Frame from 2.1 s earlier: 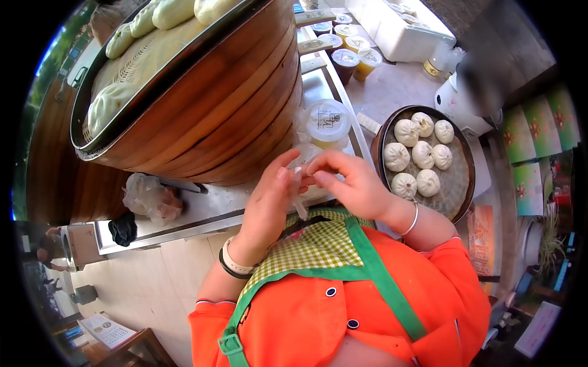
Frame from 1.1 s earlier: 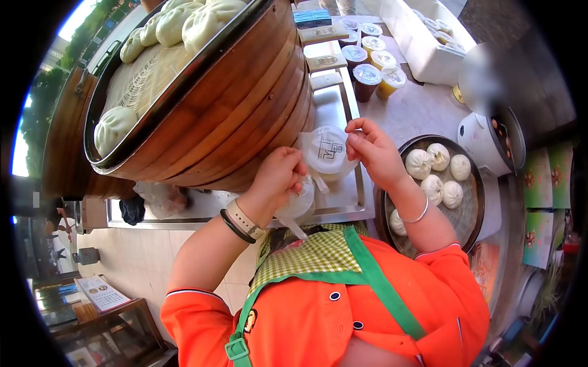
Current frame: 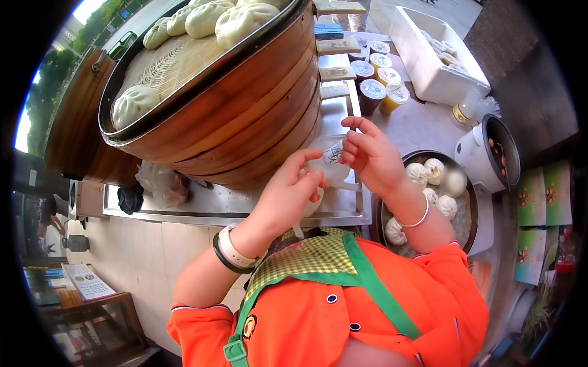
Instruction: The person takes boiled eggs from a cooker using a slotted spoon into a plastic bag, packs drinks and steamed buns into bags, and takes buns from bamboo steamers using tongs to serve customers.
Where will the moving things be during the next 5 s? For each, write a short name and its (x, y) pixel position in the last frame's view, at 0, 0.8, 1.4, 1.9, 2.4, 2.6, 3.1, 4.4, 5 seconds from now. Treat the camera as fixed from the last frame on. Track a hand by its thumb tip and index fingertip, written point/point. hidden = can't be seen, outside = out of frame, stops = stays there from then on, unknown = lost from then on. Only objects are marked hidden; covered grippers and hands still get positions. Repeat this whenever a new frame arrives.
sealed cup of pale yellow drink: (329, 165) (297, 180) (281, 187) (278, 183) (275, 185) (275, 185) (277, 183) (440, 151) (433, 78)
clear plastic drink bag: (322, 170) (305, 175) (295, 178) (293, 173) (291, 176) (290, 176) (290, 175) (438, 143) (435, 68)
plastic bag of boiled eggs: (176, 190) (176, 190) (176, 190) (176, 190) (176, 190) (176, 190) (176, 190) hidden (393, 83)
plastic bag of steamed buns: (156, 182) (156, 182) (156, 182) (156, 182) (156, 182) (156, 182) (152, 169) (373, 122) (388, 51)
left hand: (319, 174)/(322, 156) (325, 162)/(311, 139) (135, 199)/(136, 190) (148, 198)/(148, 180) (159, 180)/(157, 169) (152, 170)/(147, 159) (143, 174)/(139, 175) (451, 101)/(432, 69) (430, 83)/(445, 54)
right hand: (349, 132)/(340, 122) (315, 148)/(309, 132) (315, 157)/(318, 140) (315, 154)/(316, 135) (314, 157)/(316, 137) (313, 157)/(315, 137) (312, 155)/(316, 136) (434, 115)/(433, 84) (424, 23)/(418, 16)

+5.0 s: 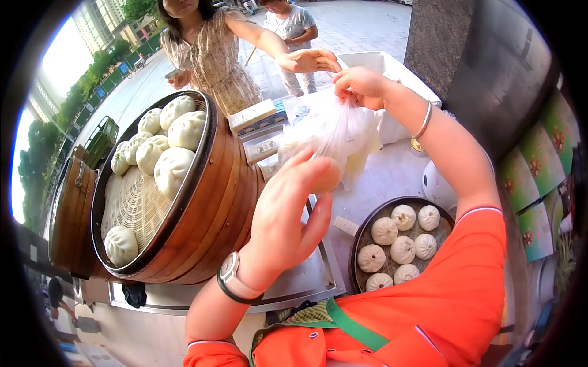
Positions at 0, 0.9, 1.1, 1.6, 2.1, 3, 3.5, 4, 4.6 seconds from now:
sealed cup of pale yellow drink: (361, 147) (331, 110) (329, 109) (296, 87) hidden hidden hidden hidden hidden
clear plastic drink bag: (360, 136) (330, 102) (328, 101) (292, 80) hidden hidden hidden hidden hidden
plastic bag of boiled eggs: (322, 170) (290, 120) hidden hidden hidden hidden hidden hidden hidden
plastic bag of steamed buns: (311, 138) (301, 99) (297, 93) (274, 76) hidden hidden hidden hidden hidden
metal tongs: (185, 272) (185, 272) (185, 272) (185, 272) (185, 272) (249, 302) (262, 308) (197, 292) (180, 278)
left hand: (321, 198)/(326, 165) (243, 278)/(248, 271) (243, 279)/(249, 272) (233, 288)/(236, 280) (194, 304)/(194, 298) (258, 359)/(257, 359) (267, 354)/(269, 349) (201, 342)/(201, 338) (211, 312)/(215, 312)
right hand: (336, 93)/(330, 85) (307, 67)/(311, 63) (310, 63)/(320, 54) (289, 55)/(301, 46) (302, 153)/(297, 127) (273, 355)/(274, 340) (289, 349)/(292, 328) (206, 318)/(209, 299) (194, 301)/(190, 284)

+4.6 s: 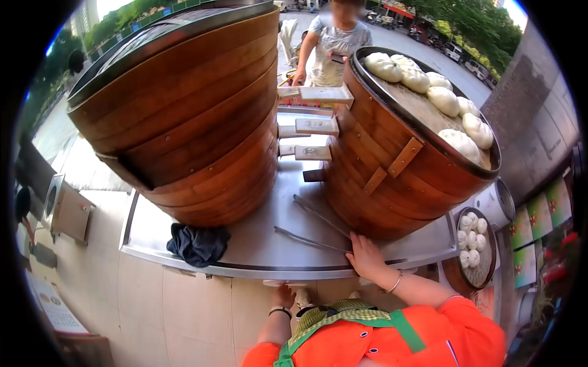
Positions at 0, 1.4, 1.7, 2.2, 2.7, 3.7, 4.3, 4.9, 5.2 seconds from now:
metal tongs: (317, 229) (327, 239) (327, 239) (325, 215) (308, 207) (330, 224) stops
small clear plastic bag: hidden (286, 311) (304, 305) (286, 257) (281, 238) (339, 255) (401, 268) (439, 299) (462, 280)
left hand: (284, 284)/(289, 285) (285, 323)/(287, 324) (301, 321)/(303, 321) (287, 270)/(288, 273) (275, 255)/(277, 255) (332, 272)/(330, 266) (394, 281)/(391, 284) (427, 283)/(423, 285) (455, 259)/(452, 266)
right hand: (350, 257)/(354, 235) (346, 299)/(339, 289) (345, 274)/(343, 258) (346, 241)/(344, 236) (328, 236)/(325, 222) (342, 271)/(345, 269) (397, 290)/(401, 290) (459, 301)/(458, 301) (477, 289)/(472, 289)

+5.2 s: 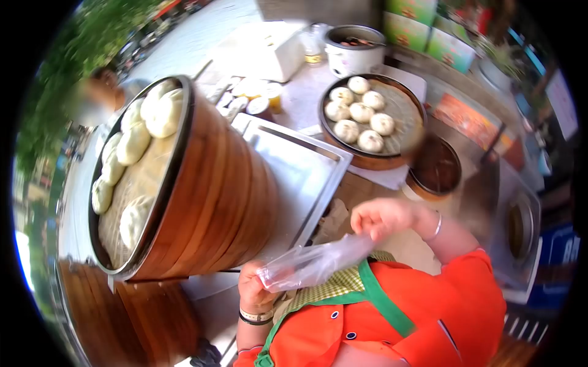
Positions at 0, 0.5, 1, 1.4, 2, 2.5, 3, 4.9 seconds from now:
small clear plastic bag: (314, 262) (236, 41) outside outside (485, 55) (468, 91) (446, 86) hidden
bamboo steamer tray with eight buns: (140, 174) (144, 179) (149, 156) (332, 38) (401, 68) (385, 103) (374, 109) (325, 135)
left hand: (265, 272)/(278, 271) (113, 280)/(103, 269) (83, 235)/(80, 227) (203, 77)/(206, 71) (314, 70)/(312, 68) (318, 97)/(315, 98) (309, 109)/(309, 109) unknown
right hand: (364, 232)/(361, 233) (211, 67)/(208, 66) (218, 48)/(215, 53) (390, 41)/(383, 43) (448, 74)/(442, 75) (439, 92)/(434, 93) (439, 93)/(435, 94) unknown

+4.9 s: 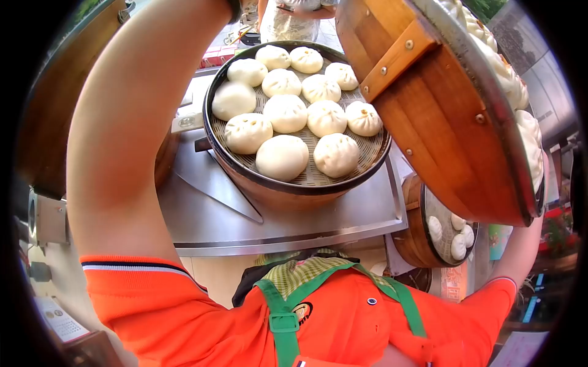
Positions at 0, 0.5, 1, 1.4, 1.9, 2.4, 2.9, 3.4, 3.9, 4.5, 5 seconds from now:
small clear plastic bag: hidden hidden hidden (479, 269) (516, 270) (370, 101) (351, 121) (351, 120) (383, 77) (172, 209) (169, 211)
bamboo steamer tray full of buns: hidden (459, 137) (474, 221) (462, 207) stops
white steamed bun: (364, 118) (364, 118) (364, 118) (364, 118) (364, 118) (364, 118) (359, 119) (355, 119) (371, 77) (176, 207) (179, 214)

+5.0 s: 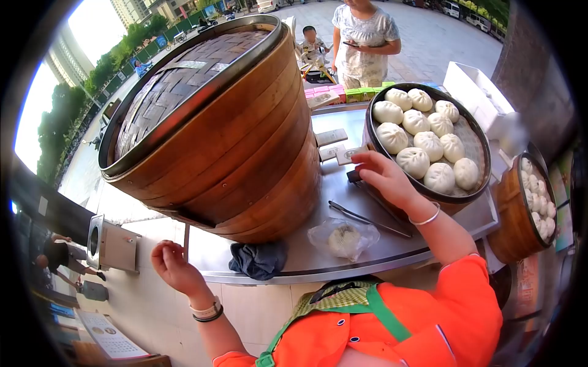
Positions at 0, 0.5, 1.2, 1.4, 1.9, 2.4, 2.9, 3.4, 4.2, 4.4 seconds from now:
wide-weave bamboo steamer lid: (188, 92) (194, 96) (518, 127) (550, 169) (547, 192) stops
stacked steamer trays with fine-weave lid: (239, 161) (239, 161) (239, 161) (239, 161) (239, 161) (239, 161) (225, 138) (223, 143) (450, 115) (454, 122)
left hand: (169, 246)/(169, 242) (98, 163)/(112, 146) (478, 51)/(477, 57) (526, 124)/(525, 125) (534, 153)/(532, 153) (539, 194)/(544, 180) (151, 213)/(154, 206) (143, 189)/(148, 179) (351, 83)/(355, 82) (364, 88)/(369, 88)
right hand: (363, 175)/(355, 161) (267, 28)/(270, 34) (571, 163)/(570, 142) unknown

